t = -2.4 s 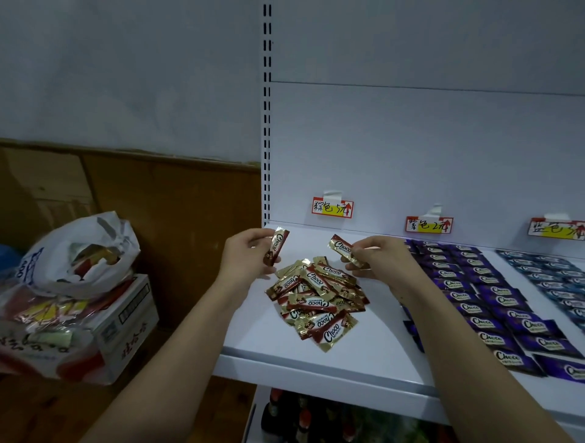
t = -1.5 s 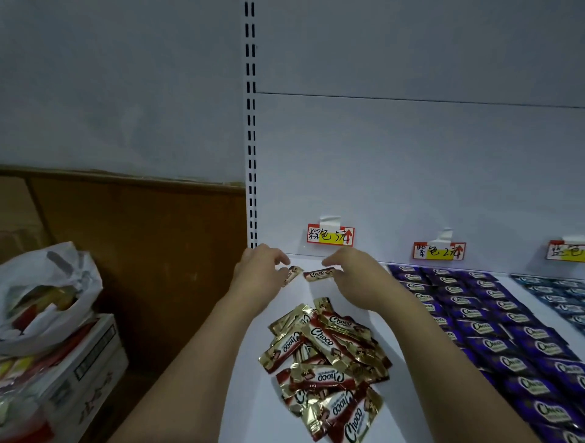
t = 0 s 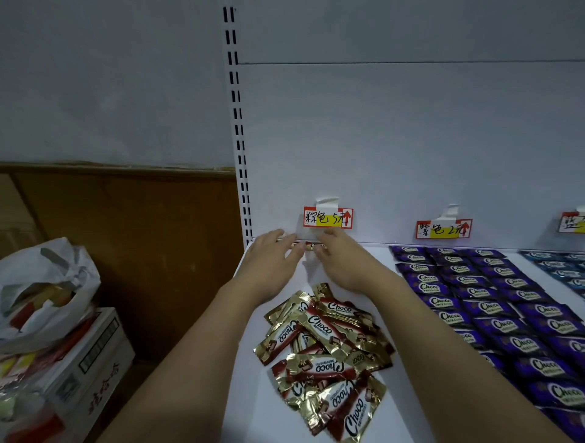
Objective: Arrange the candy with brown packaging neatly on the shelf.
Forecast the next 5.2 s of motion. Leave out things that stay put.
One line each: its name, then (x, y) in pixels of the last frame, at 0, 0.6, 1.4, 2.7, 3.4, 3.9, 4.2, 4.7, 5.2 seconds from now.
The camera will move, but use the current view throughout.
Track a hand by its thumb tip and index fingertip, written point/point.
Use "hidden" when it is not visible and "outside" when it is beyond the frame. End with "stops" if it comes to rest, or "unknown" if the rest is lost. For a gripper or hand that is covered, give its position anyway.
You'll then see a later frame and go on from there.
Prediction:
brown and gold Choco candy: hidden (331, 297) (367, 271) (367, 266) (353, 260) (358, 247) (351, 249) (354, 249) (358, 249)
brown and gold Choco candy: hidden hidden (306, 282) (305, 249) (294, 267) (293, 255) (294, 253) hidden hidden
brown and gold Choco candy: hidden hidden hidden hidden hidden hidden hidden (320, 297) (341, 262)
left hand: (301, 242)/(298, 232) (315, 278)/(336, 277) (319, 288)/(328, 279) (296, 246)/(305, 227) (292, 257)/(296, 257) (305, 263)/(305, 255) (305, 261)/(304, 252) (332, 280)/(337, 278) (329, 269)/(326, 262)
right hand: (315, 246)/(312, 242) (336, 309)/(331, 298) (363, 269)/(364, 271) (383, 258)/(366, 252) (360, 274)/(356, 265) (353, 266)/(353, 269) (355, 252)/(350, 258) (343, 297)/(342, 294) (354, 294)/(351, 299)

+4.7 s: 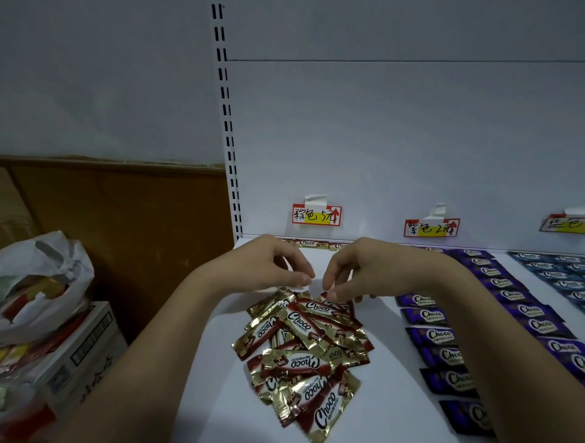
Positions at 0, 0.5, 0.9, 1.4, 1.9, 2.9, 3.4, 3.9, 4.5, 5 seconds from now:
brown and gold Choco candy: (300, 292) (321, 258) (295, 246) (292, 244) (285, 246) (312, 252) stops
brown and gold Choco candy: (324, 308) (335, 311) (333, 309) (333, 278) (351, 251) (353, 251) (349, 256) stops
brown and gold Choco candy: hidden hidden hidden hidden hidden hidden hidden hidden (269, 266) (284, 256)
brown and gold Choco candy: hidden hidden hidden hidden hidden hidden hidden hidden (316, 305) (324, 267)
left hand: (314, 276)/(319, 274) (311, 266)/(309, 259) (283, 248)/(286, 242) (285, 251)/(287, 239) (275, 245)/(291, 240) (316, 247)/(319, 244) (310, 231)/(314, 231) (290, 284)/(297, 282) (272, 244)/(274, 245) (284, 275)/(287, 232)
right hand: (323, 293)/(323, 290) (336, 291)/(334, 295) (325, 311)/(327, 303) (326, 279)/(331, 274) (361, 254)/(355, 250) (354, 248)/(349, 247) (356, 236)/(348, 239) (335, 292)/(334, 294) (329, 310)/(316, 303) (335, 266)/(333, 269)

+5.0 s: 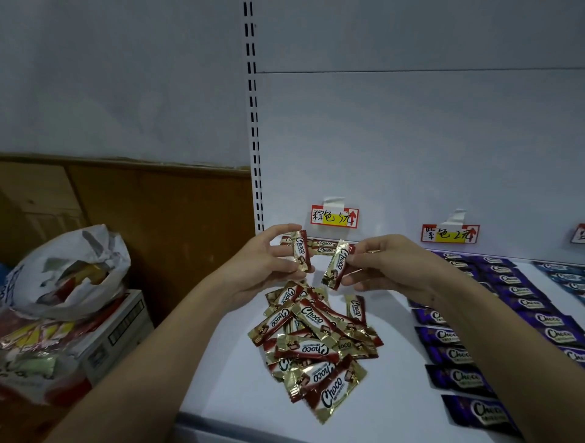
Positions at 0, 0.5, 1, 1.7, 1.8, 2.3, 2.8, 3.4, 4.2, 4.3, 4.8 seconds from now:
brown and gold Choco candy: (301, 251) (289, 244) (293, 257) stops
brown and gold Choco candy: (338, 264) (347, 256) (331, 263) (327, 258) stops
brown and gold Choco candy: hidden hidden hidden hidden hidden hidden (279, 292) (289, 270) (292, 265) (290, 264) (287, 270)
brown and gold Choco candy: (356, 310) (356, 310) (356, 310) (356, 310) (356, 310) (356, 310) (354, 301) (348, 278) (371, 270) (377, 270) (361, 263)
left hand: (300, 269)/(305, 229) (291, 250)/(281, 226) (283, 256)/(289, 247) (290, 246)/(296, 239) (292, 252)/(301, 247) (300, 287)/(305, 279) (286, 283)/(294, 266) (275, 271)/(277, 252) (286, 265)/(290, 255) (284, 264)/(285, 254) (281, 267)/(285, 257)
right hand: (348, 262)/(346, 266) (351, 259)/(343, 258) (333, 256)/(327, 255) (338, 244)/(331, 245) (340, 256)/(334, 258) (359, 313)/(335, 297) (350, 305)/(356, 293) (357, 287)/(343, 258) (374, 271)/(378, 272) (375, 269)/(378, 266) (365, 260)/(364, 259)

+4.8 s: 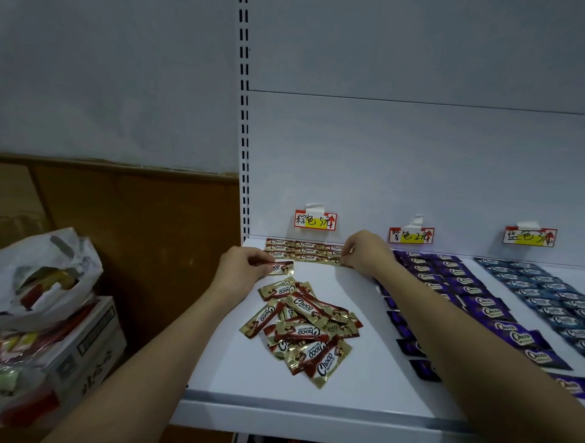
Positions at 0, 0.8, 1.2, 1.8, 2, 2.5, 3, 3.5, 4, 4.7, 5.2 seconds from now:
brown and gold Choco candy: hidden hidden hidden hidden (290, 293) (295, 284) (277, 262) (276, 248) (303, 237) (298, 248) (313, 267)
brown and gold Choco candy: hidden hidden hidden hidden hidden hidden (307, 286) (323, 273) (341, 259) (355, 258) (353, 267)
left hand: (271, 266)/(274, 257) (264, 274)/(275, 270) (256, 273)/(276, 259) (285, 275)/(296, 265) (298, 301)/(311, 287) (281, 285)/(283, 279) (259, 266)/(261, 258) (267, 261)/(265, 252) (294, 246)/(296, 235) (289, 250)/(293, 242) (309, 259)/(312, 258)
right hand: (343, 259)/(342, 258) (320, 286)/(323, 297) (320, 285)/(320, 294) (325, 272)/(319, 277) (325, 277)/(316, 282) (331, 273)/(321, 279) (307, 274)/(303, 273) (324, 272)/(328, 277) (354, 257)/(349, 258) (362, 259)/(362, 257) (359, 265)/(358, 264)

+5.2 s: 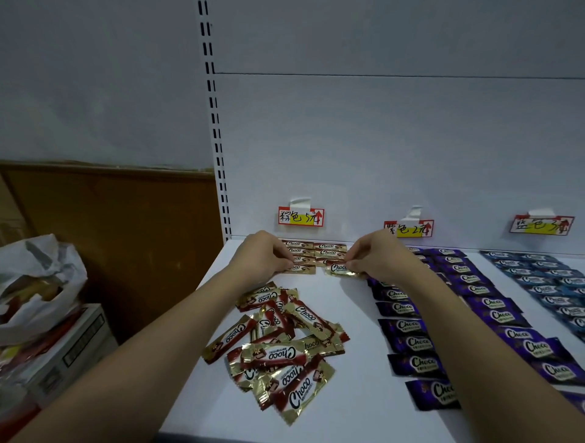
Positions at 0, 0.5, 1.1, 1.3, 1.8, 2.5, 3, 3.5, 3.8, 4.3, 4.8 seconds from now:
brown and gold Choco candy: (258, 296) (258, 296) (268, 296) (273, 298) (265, 277) (241, 269) (267, 276) (241, 271) (245, 277) (253, 275) (254, 284)
brown and gold Choco candy: (309, 319) (309, 319) (309, 319) (309, 319) (306, 316) (313, 277) (307, 287) (317, 269) (300, 278) (291, 276) (287, 285)
left hand: (293, 261)/(296, 259) (269, 261)/(278, 254) (263, 295)/(272, 288) (266, 298)/(276, 288) (261, 284)/(263, 283) (244, 272)/(239, 265) (269, 282)/(262, 271) (239, 269)/(243, 261) (243, 270)/(247, 262) (252, 262)/(257, 252) (261, 287)/(261, 287)
right hand: (348, 265)/(347, 265) (343, 264)/(336, 263) (304, 290)/(306, 296) (303, 289)/(310, 300) (299, 312)/(305, 311) (312, 275)/(311, 270) (308, 286)/(308, 285) (323, 267)/(323, 263) (301, 271)/(297, 270) (298, 266)/(293, 267) (299, 299)/(295, 300)

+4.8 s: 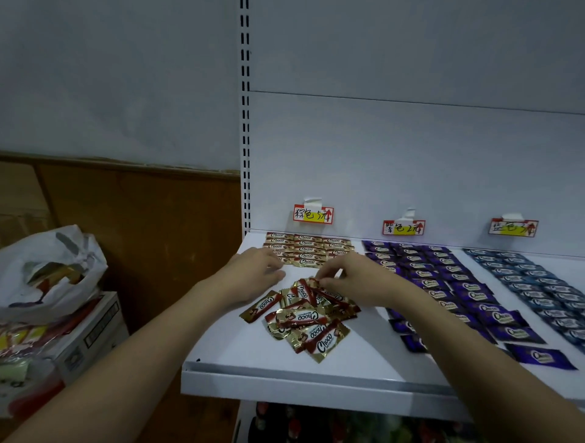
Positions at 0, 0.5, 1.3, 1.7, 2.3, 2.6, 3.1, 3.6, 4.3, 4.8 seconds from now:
brown and gold Choco candy: hidden (304, 287) (281, 251) (285, 260) (276, 268) (279, 267) hidden hidden (281, 269) hidden
brown and gold Choco candy: (331, 294) (340, 295) (350, 268) (342, 263) hidden hidden hidden hidden hidden hidden
brown and gold Choco candy: hidden hidden (326, 293) (326, 293) (326, 293) (326, 293) (336, 290) (333, 276) (357, 257) (358, 258)
brown and gold Choco candy: (302, 315) (302, 315) (302, 315) (302, 315) (302, 315) (302, 315) (302, 315) (309, 318) (308, 254) (314, 271)
left hand: (285, 268)/(282, 270) (304, 289)/(315, 279) (275, 254)/(280, 246) (276, 254)/(282, 248) (267, 257)/(268, 253) (272, 257)/(270, 249) (277, 279)/(302, 277) (314, 321)/(316, 310) (303, 245)/(309, 243) (313, 265)/(319, 261)
right hand: (319, 278)/(313, 280) (343, 295)/(341, 288) (363, 271)/(360, 267) (349, 260)/(347, 260) (318, 271)/(311, 273) (326, 261)/(317, 264) (322, 284)/(321, 275) (328, 265)/(323, 260) (362, 251)/(356, 248) (361, 252)/(355, 248)

